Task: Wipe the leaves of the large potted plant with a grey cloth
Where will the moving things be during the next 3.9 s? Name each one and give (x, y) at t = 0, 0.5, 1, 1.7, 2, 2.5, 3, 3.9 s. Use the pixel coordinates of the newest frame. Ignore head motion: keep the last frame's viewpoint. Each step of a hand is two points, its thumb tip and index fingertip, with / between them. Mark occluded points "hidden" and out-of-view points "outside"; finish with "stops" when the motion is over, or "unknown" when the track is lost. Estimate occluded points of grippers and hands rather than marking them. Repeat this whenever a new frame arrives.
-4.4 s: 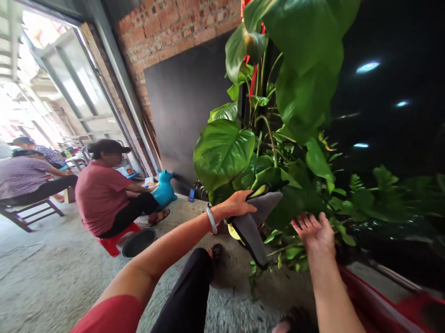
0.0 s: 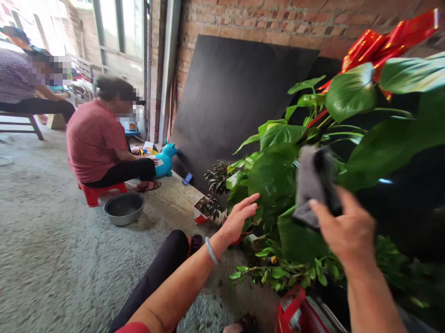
grey cloth with black trim: (314, 185) (277, 194) (263, 208) (339, 196) (287, 260) (305, 302) (287, 274) (268, 226)
left hand: (258, 205)/(261, 196) (243, 202)/(261, 203) (248, 209)/(265, 207) (250, 212)/(262, 207) (254, 216)/(261, 208) (265, 223)/(267, 208) (242, 211)/(243, 205) (232, 214)/(236, 221)
right hand: (316, 206)/(327, 193) (297, 205)/(293, 190) (292, 206)/(282, 192) (338, 203)/(351, 191) (303, 258)/(299, 244) (318, 285)/(312, 272) (296, 266)/(296, 257) (269, 227)/(279, 225)

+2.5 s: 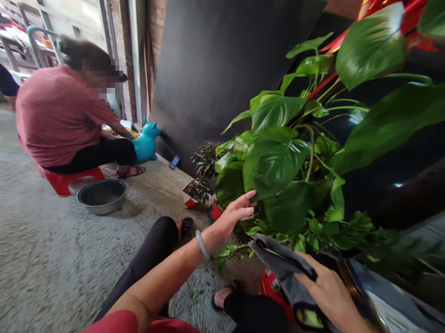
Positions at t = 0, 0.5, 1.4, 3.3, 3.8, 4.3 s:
grey cloth with black trim: (289, 276) (273, 253) (257, 209) hidden hidden hidden
left hand: (254, 209)/(257, 192) (230, 197)/(231, 190) (221, 198)/(224, 204) (220, 160)/(219, 162) (255, 143)/(252, 144) (232, 178)/(228, 183)
right hand: (302, 261)/(296, 248) (282, 246)/(282, 236) (257, 210)/(267, 207) unknown

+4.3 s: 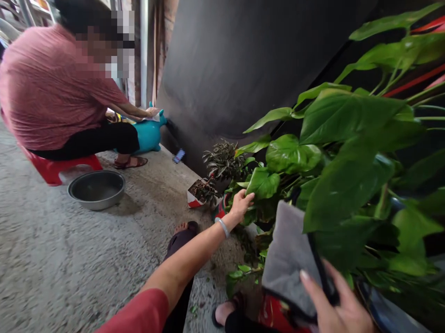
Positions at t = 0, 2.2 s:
left hand: (258, 192)/(251, 196) (239, 225)/(242, 219)

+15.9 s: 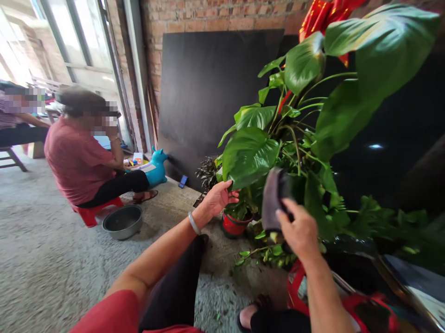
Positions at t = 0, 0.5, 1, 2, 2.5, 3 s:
grey cloth with black trim: (275, 199) (311, 192) (256, 267) (242, 258) (233, 206) (244, 200)
left hand: (233, 180)/(234, 184) (263, 207)/(262, 213) (221, 195)/(218, 190) (230, 202)/(227, 205) unknown
right hand: (282, 215)/(280, 205) (304, 205)/(315, 195) (265, 259)/(266, 250) (248, 236)/(246, 227) (231, 212)/(241, 196) (247, 214)/(245, 198)

